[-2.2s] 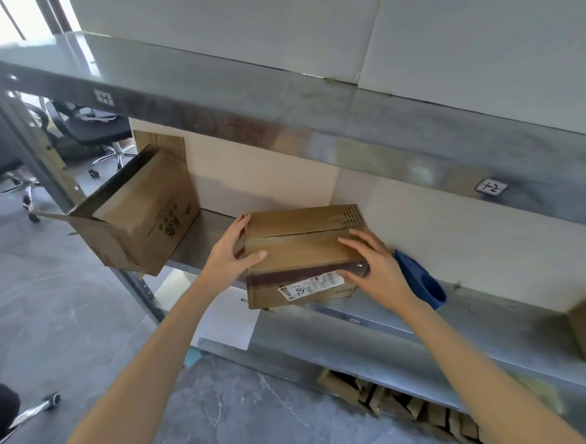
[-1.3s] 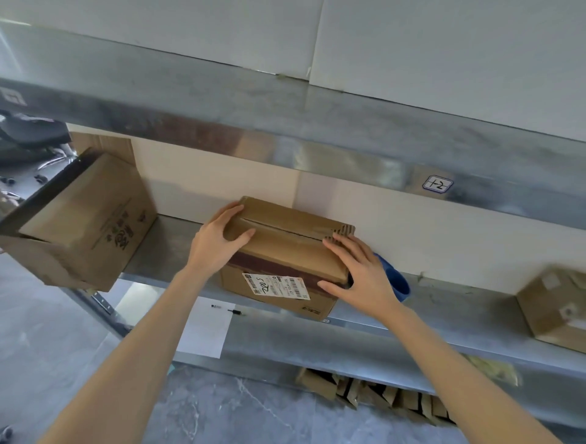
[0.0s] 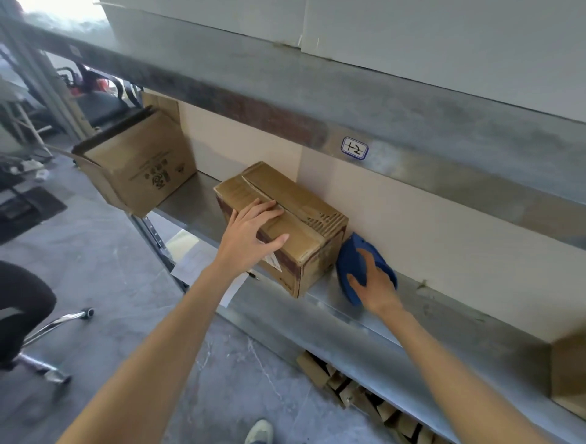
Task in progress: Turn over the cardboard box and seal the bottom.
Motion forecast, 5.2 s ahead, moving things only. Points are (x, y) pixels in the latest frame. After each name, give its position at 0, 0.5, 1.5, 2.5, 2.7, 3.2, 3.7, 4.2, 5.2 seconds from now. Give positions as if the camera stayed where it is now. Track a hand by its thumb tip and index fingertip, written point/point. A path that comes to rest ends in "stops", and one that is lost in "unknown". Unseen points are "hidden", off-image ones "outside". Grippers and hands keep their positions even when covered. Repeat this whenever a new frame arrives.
cardboard box with maroon stripe and white label: (281, 227) (278, 220) (270, 230) (268, 227) (268, 227) (268, 227) (268, 227) (268, 227) (277, 226)
blue tape dispenser: (361, 268) (362, 268) (370, 258) (337, 278) (344, 279) (365, 274) (363, 276) (383, 281) (373, 276)
left hand: (287, 232)/(283, 209) (283, 225)/(281, 206) (292, 226)/(298, 211) (291, 248)/(311, 240) (295, 252)/(314, 236) (310, 243)/(333, 226) (302, 242)/(326, 225) (271, 242)/(282, 227) (284, 248)/(286, 237)
right hand: (349, 275)/(359, 248) (361, 279)/(361, 241) (368, 254)/(366, 226) (334, 280)/(319, 239) (341, 280)/(329, 241) (357, 276)/(344, 246) (354, 285)/(341, 246) (373, 287)/(359, 252) (366, 285)/(354, 250)

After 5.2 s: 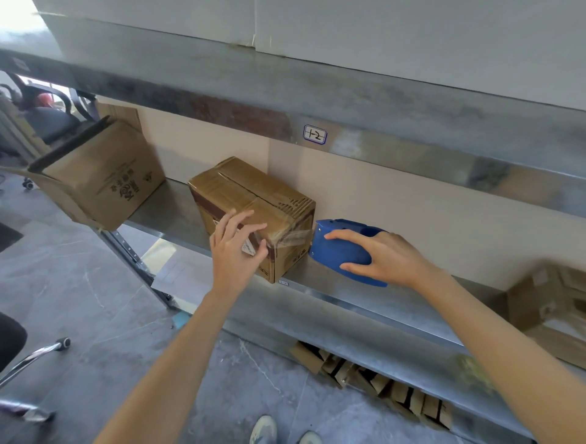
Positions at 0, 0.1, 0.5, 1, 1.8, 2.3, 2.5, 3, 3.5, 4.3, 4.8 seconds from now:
cardboard box with maroon stripe and white label: (254, 215) (253, 214) (252, 210) (250, 207) (243, 208) (219, 216) (213, 217) (219, 215) (221, 216) (216, 212) (217, 211)
blue tape dispenser: (348, 251) (347, 251) (345, 251) (342, 250) (341, 242) (290, 243) (283, 238) (328, 224) (322, 219) (303, 228) (322, 242)
left hand: (263, 239)/(264, 228) (264, 241)/(266, 233) (257, 238)/(262, 225) (256, 236)/(263, 226) (284, 249)/(265, 225) (230, 256)/(220, 227) (235, 254)/(221, 226) (231, 257)/(217, 232) stops
right hand: (343, 261)/(328, 231) (342, 262)/(328, 231) (339, 261)/(327, 231) (338, 259)/(326, 230) (336, 253)/(322, 223) (291, 257)/(266, 228) (284, 250)/(261, 220) (328, 235)/(305, 210) (320, 227)/(300, 200) (298, 237)/(291, 206) (318, 246)/(317, 218)

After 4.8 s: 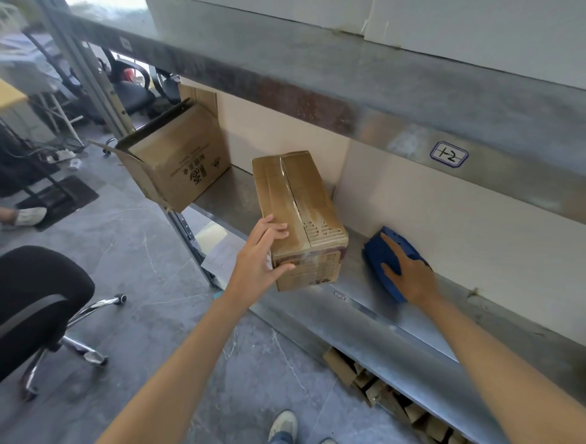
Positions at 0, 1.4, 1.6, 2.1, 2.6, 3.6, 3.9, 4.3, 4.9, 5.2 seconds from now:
blue tape dispenser: (392, 262) (407, 268) stops
left hand: (295, 265)/(285, 235) (298, 256)/(286, 234) (300, 253)/(288, 232) (314, 251)/(291, 231) (298, 249)/(289, 229) (278, 241)/(290, 226) (279, 241)/(290, 226) (275, 246)/(288, 227) (271, 243)/(284, 228) (276, 241)/(285, 227)
right hand: (385, 265)/(388, 233) (333, 247)/(326, 217) (332, 247)/(328, 217) (318, 247)/(327, 222) (326, 248)/(326, 220) (343, 230)/(328, 220) (342, 227)/(328, 215) (344, 233)/(331, 210) (346, 227)/(331, 218) (345, 228)/(331, 219)

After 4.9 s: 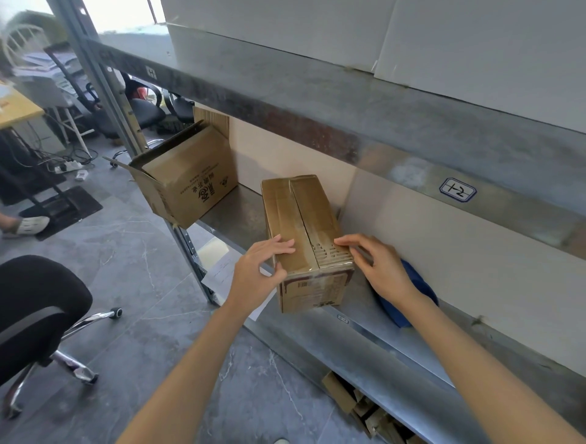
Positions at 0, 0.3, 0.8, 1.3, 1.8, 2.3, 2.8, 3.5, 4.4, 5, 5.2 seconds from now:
cardboard box with maroon stripe and white label: (306, 244) (305, 243) (304, 243) (306, 242) (310, 246) (321, 251) (325, 255) (323, 257) (321, 252) (324, 246) (334, 238)
left hand: (278, 263)/(292, 250) (283, 262)/(293, 249) (289, 262)/(295, 247) (333, 285)/(325, 249) (290, 245)/(298, 217) (305, 259)/(301, 235) (287, 221)/(290, 198) (283, 218)/(287, 193) (267, 228)/(274, 197) (271, 232)/(272, 190) (278, 222)/(279, 180)
right hand: (352, 250)/(337, 241) (351, 251)/(338, 243) (331, 269)/(331, 244) (360, 253)/(355, 236) (355, 248)/(355, 235) (340, 236)/(362, 219) (335, 242)/(365, 225) (336, 243)/(361, 225) (334, 235)/(370, 227) (315, 264)/(359, 230) (333, 254)/(376, 222)

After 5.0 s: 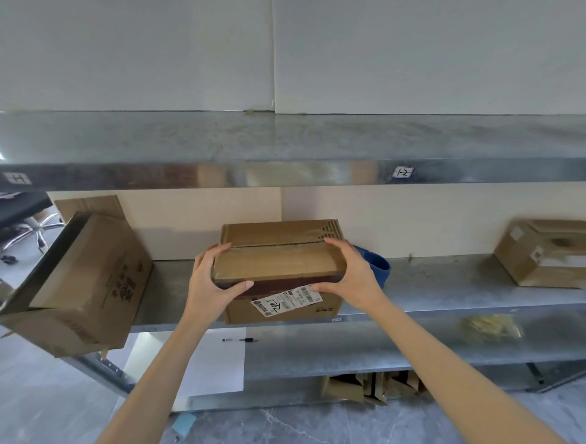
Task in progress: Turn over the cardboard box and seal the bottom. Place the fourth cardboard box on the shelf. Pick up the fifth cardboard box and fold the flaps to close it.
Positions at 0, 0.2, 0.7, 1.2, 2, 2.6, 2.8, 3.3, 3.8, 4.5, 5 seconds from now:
cardboard box with maroon stripe and white label: (280, 271) (289, 259) (406, 238) (510, 240) (509, 247) (457, 251) stops
open cardboard box with black printed characters: (82, 282) (82, 282) (82, 282) (82, 282) (82, 282) (82, 282) (82, 282) (82, 282) (82, 282) (93, 279) (102, 287)
left hand: (251, 282)/(231, 244) (257, 268)/(237, 230) (354, 256)/(335, 213) (428, 252)/(410, 224) (443, 246)/(428, 222) (462, 256)/(441, 230) (444, 258)/(421, 230) (311, 290)/(280, 261) (130, 325)/(86, 294) (53, 305)/(13, 296) (9, 335)/outside
right hand: (309, 285)/(324, 237) (322, 267)/(337, 223) (441, 249)/(457, 205) (535, 249)/(548, 208) (542, 259)/(540, 226) (549, 244)/(537, 218) (517, 241)/(508, 212) (370, 252)/(367, 215) (205, 270)/(207, 236) (118, 237)/(117, 212) (129, 224)/(132, 206)

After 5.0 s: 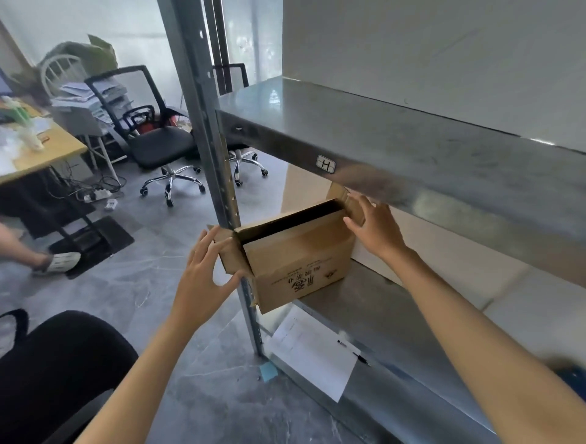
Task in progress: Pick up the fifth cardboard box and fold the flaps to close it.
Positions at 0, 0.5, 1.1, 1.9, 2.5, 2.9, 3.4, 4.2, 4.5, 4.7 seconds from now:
open cardboard box with black printed characters: (293, 255) (281, 257) (402, 309) (464, 336) (420, 310) (421, 310) (423, 310) (430, 315) stops
left hand: (242, 273)/(233, 240) (241, 268)/(238, 230) (349, 279)/(366, 241) (381, 278)/(412, 251) (372, 255)/(374, 234) (384, 259)/(382, 252) (392, 260)/(378, 267) (383, 290)/(391, 259) (382, 306)/(397, 262) (382, 306)/(397, 266)
right hand: (346, 218)/(354, 200) (353, 240)/(361, 226) (490, 328)/(502, 311) (546, 339)/(548, 315) (498, 308)/(501, 288) (497, 308)/(497, 302) (497, 306)/(503, 313) (511, 306)/(501, 288) (504, 296)/(507, 272) (495, 295)/(498, 271)

